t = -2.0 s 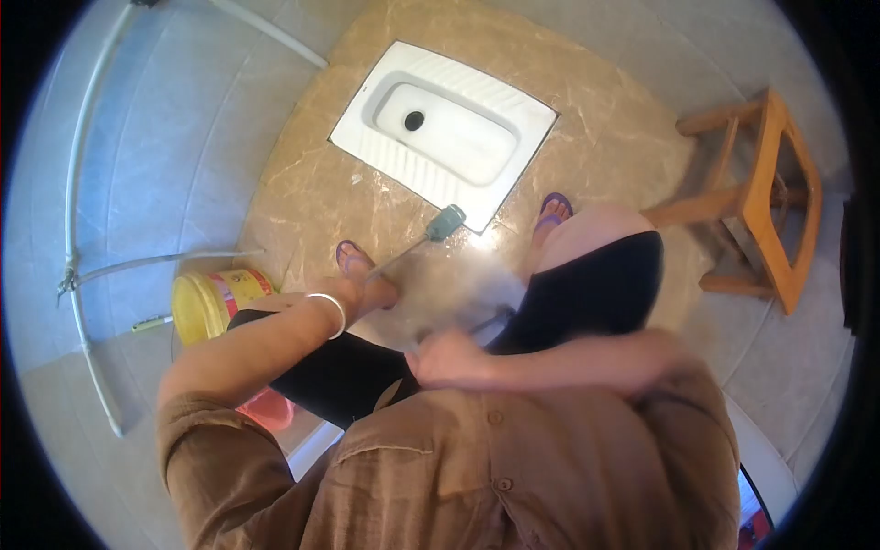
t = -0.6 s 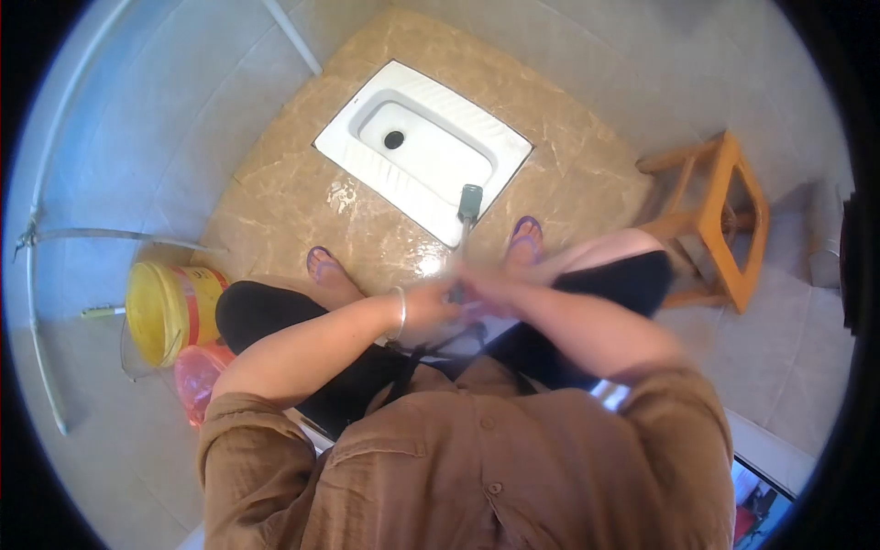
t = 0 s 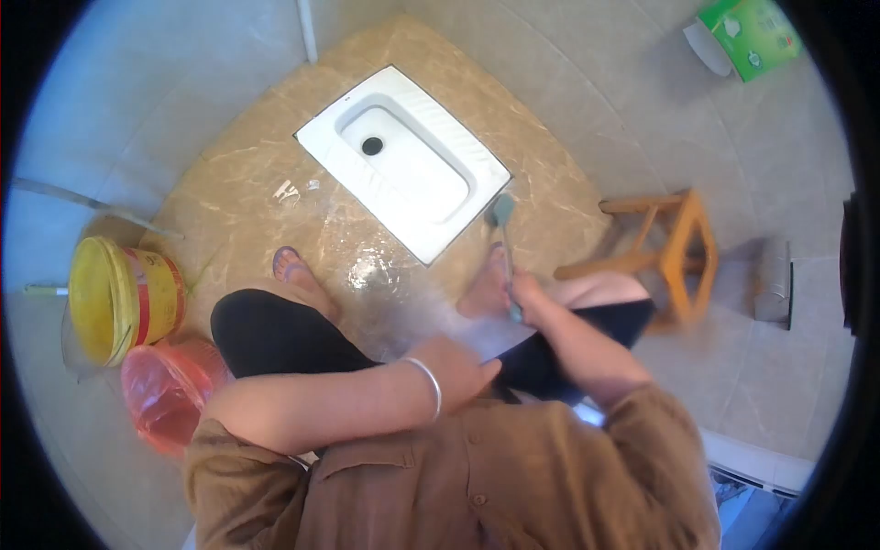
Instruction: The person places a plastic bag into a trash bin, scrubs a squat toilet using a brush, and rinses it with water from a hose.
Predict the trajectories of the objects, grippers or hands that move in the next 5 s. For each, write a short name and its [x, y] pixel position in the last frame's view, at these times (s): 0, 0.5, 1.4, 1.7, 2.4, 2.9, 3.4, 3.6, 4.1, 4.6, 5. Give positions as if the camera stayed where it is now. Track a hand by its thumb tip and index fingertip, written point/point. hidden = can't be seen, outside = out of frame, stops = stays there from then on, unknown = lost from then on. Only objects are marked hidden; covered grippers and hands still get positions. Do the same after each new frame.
teal long-handled toilet brush: [507, 256] [495, 197] [477, 150] [464, 137] [449, 103] [365, 116] [413, 77] [394, 83] [412, 79] [405, 80] [376, 114]
left hand: [464, 383]/[486, 364] [440, 362]/[468, 332] [446, 332]/[469, 304] [442, 316]/[463, 290] [443, 300]/[459, 276] [440, 296]/[455, 273] [432, 282]/[444, 259] [436, 276]/[445, 253] [430, 277]/[440, 253] [419, 291]/[430, 262] [432, 299]/[449, 273]
right hand: [510, 278]/[503, 267] [498, 231]/[499, 220] [510, 180]/[501, 168] [507, 164]/[497, 154] [479, 125]/[469, 115] [410, 124]/[398, 115] [436, 99]/[429, 87] [430, 98]/[422, 91] [452, 99]/[444, 89] [426, 99]/[422, 93] [415, 143]/[402, 126]

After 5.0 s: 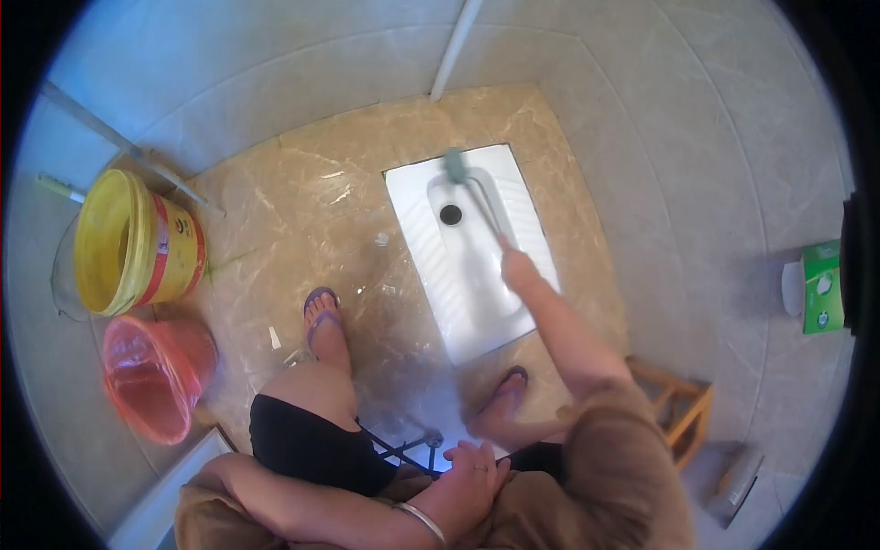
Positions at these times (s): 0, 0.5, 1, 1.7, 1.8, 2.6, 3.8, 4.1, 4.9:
teal long-handled toilet brush: [483, 210] [509, 307] [531, 236] [550, 281] [556, 317] [529, 331] [491, 280] [534, 327] [518, 342]
left hand: [484, 485]/[503, 460] [480, 493]/[500, 467] [489, 478]/[508, 448] [492, 495]/[515, 464] [489, 503]/[512, 474] [476, 500]/[504, 474] [501, 484]/[524, 455] [497, 495]/[526, 476] unknown
right hand: [507, 262]/[501, 236] [540, 343]/[533, 323] [564, 273]/[557, 260] [592, 315]/[579, 296] [594, 354]/[582, 335] [556, 353]/[549, 345] [523, 314]/[517, 298] [561, 370]/[552, 354] [527, 373]/[525, 365]

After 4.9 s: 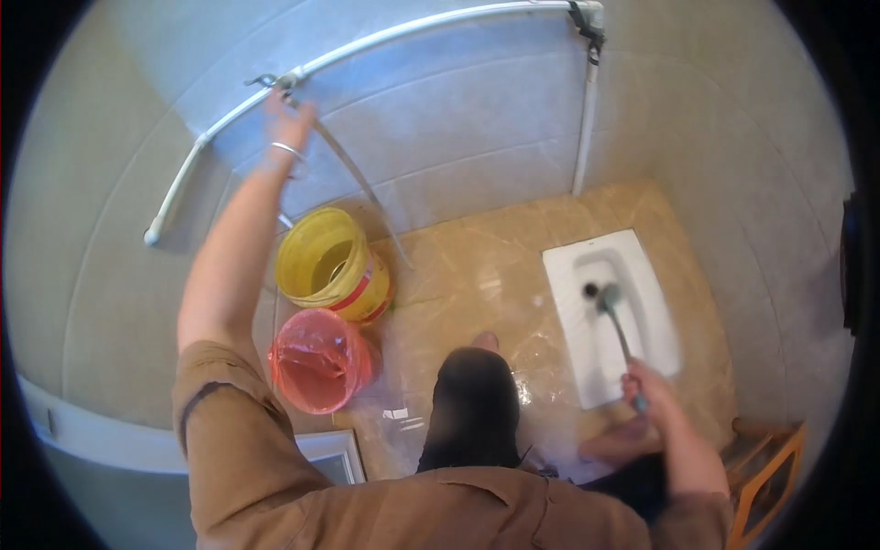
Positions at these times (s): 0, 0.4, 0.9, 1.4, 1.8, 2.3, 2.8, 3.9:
teal long-handled toilet brush: [623, 344] [627, 333] [627, 332] [624, 328] [635, 327] [647, 336] [658, 349] [604, 400]
translucent water hose: [363, 183] [363, 183] [363, 183] [363, 183] [374, 188] [400, 242] [441, 258] [409, 252]
left hand: [314, 106]/[277, 93] [247, 61]/[242, 74] [252, 51]/[254, 58] [363, 170]/[377, 149] [401, 214]/[397, 213] [467, 314]/[462, 308] [500, 328]/[492, 316] [501, 316]/[493, 307]
right hand: [629, 368]/[628, 364] [635, 355]/[632, 349] [633, 355]/[629, 349] [630, 349]/[629, 344] [638, 347]/[634, 343] [644, 355]/[639, 348] [656, 369]/[651, 357] [616, 422]/[610, 425]

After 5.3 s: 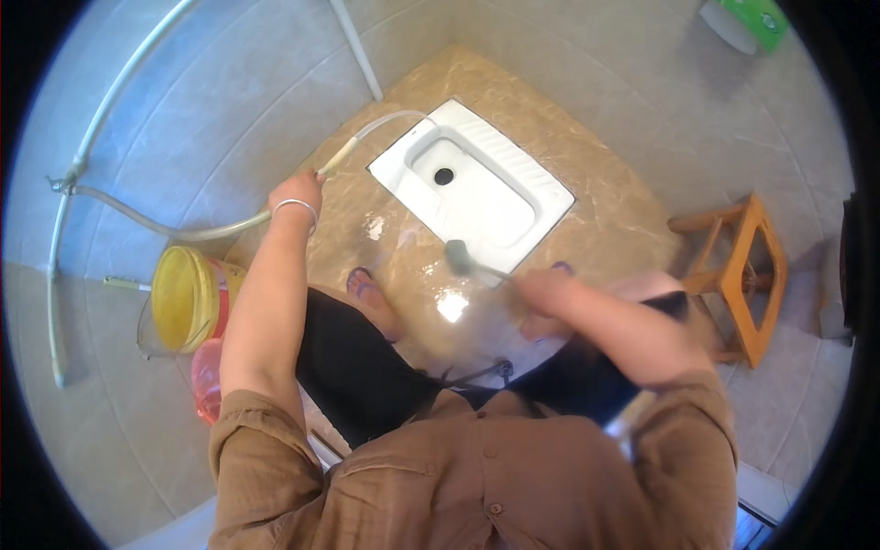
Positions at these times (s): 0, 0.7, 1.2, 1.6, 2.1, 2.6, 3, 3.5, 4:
teal long-handled toilet brush: [495, 272] [496, 273] [495, 274] [495, 266] [505, 265] [505, 265] [551, 237] [641, 266] [634, 251]
translucent water hose: [227, 230] [246, 202] [249, 217] [248, 225] [235, 233] [232, 238] [237, 237] [248, 218] [253, 212]
left hand: [321, 177]/[310, 179] [346, 182]/[333, 182] [347, 214]/[336, 213] [343, 226]/[333, 225] [337, 227]/[327, 227] [330, 215]/[318, 215] [333, 219]/[322, 220] [343, 205]/[333, 207] [347, 206]/[337, 207]
right hand: [538, 309]/[536, 297] [535, 305]/[533, 303] [531, 304]/[531, 303] [531, 297]/[524, 294] [534, 292]/[535, 279] [539, 299]/[540, 290] [607, 254]/[602, 249] [629, 285]/[629, 279] [620, 292]/[619, 283]

